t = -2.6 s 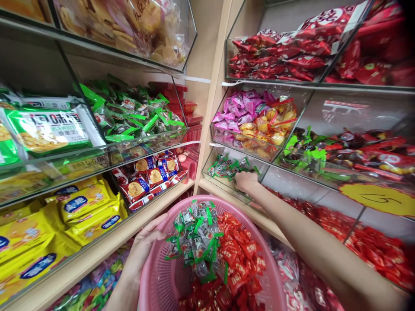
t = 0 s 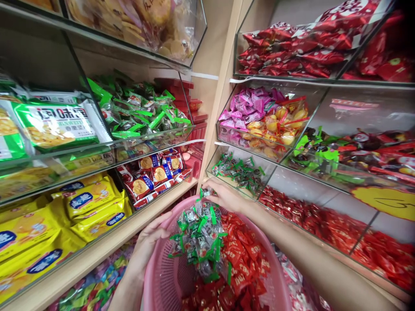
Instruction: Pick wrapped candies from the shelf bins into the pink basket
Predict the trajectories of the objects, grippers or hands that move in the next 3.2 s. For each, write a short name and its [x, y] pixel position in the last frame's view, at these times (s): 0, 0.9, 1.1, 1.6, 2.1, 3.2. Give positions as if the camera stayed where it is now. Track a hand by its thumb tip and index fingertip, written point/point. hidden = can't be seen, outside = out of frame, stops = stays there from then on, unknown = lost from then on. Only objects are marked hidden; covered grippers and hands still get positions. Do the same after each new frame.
handful of silver candies with green ends: [206, 193] [202, 203] [202, 204] [205, 205] [204, 207] hidden
right hand: [208, 197]/[203, 191] [206, 199]/[198, 198] [206, 199]/[196, 200] [215, 182]/[206, 174] [235, 189]/[239, 191] [190, 205]/[188, 204]

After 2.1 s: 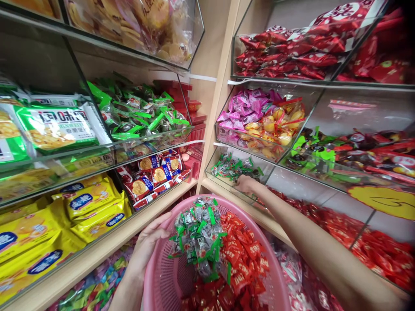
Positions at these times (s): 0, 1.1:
right hand: [234, 190]/[238, 191] [189, 205]/[187, 205]

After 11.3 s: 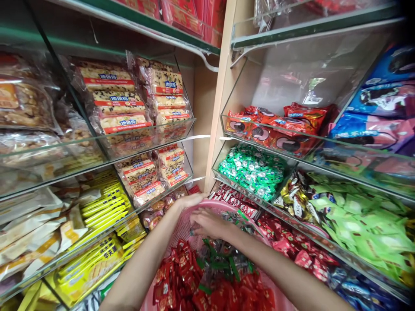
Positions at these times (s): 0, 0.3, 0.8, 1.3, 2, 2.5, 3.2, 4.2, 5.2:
pink plastic basket: [209, 266] [212, 263] [219, 255] [218, 259] [218, 263] [214, 264] [218, 258] [215, 254] [218, 257]
small green-and-white wrapped candy: [194, 230] [191, 238] [194, 236] [193, 237] [193, 237] [193, 236] [192, 238] stops
right hand: [196, 231]/[194, 228] [213, 229]/[213, 230] [246, 184]/[250, 187] [246, 177]/[250, 177] [249, 178]/[254, 179] [209, 222]/[211, 219] [225, 207]/[226, 207] [241, 177]/[237, 174] [237, 171]/[236, 171]

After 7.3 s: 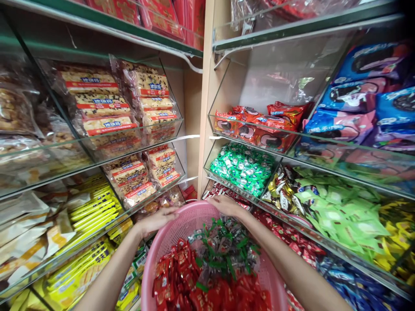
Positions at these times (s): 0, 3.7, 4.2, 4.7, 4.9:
pink plastic basket: [213, 263] [206, 245] [205, 256] stops
left hand: [182, 215]/[186, 213] [198, 200]/[201, 203] stops
right hand: [207, 198]/[212, 208] [261, 289]/outside [201, 183]/[199, 186] [232, 165]/[244, 165] [235, 166]/[244, 167]

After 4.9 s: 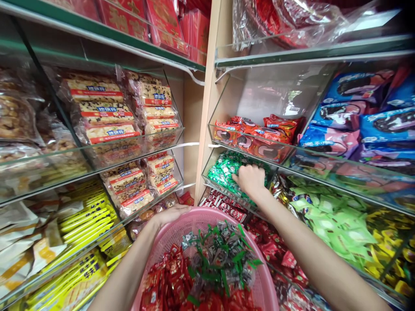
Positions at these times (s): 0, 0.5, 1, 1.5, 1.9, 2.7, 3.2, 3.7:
pink plastic basket: [204, 267] [204, 268] [204, 272] [204, 273] [205, 270] [206, 275] stops
handful of green-and-white wrapped candies: hidden [244, 178] [193, 236] [190, 246] [192, 242] [192, 245] [196, 246] [192, 247]
right hand: [233, 174]/[241, 175] [239, 171]/[247, 172] [198, 233]/[200, 230] [188, 237]/[194, 227] [207, 225]/[207, 222] [204, 268]/[192, 258] [211, 256]/[200, 245] [257, 284]/[245, 269]

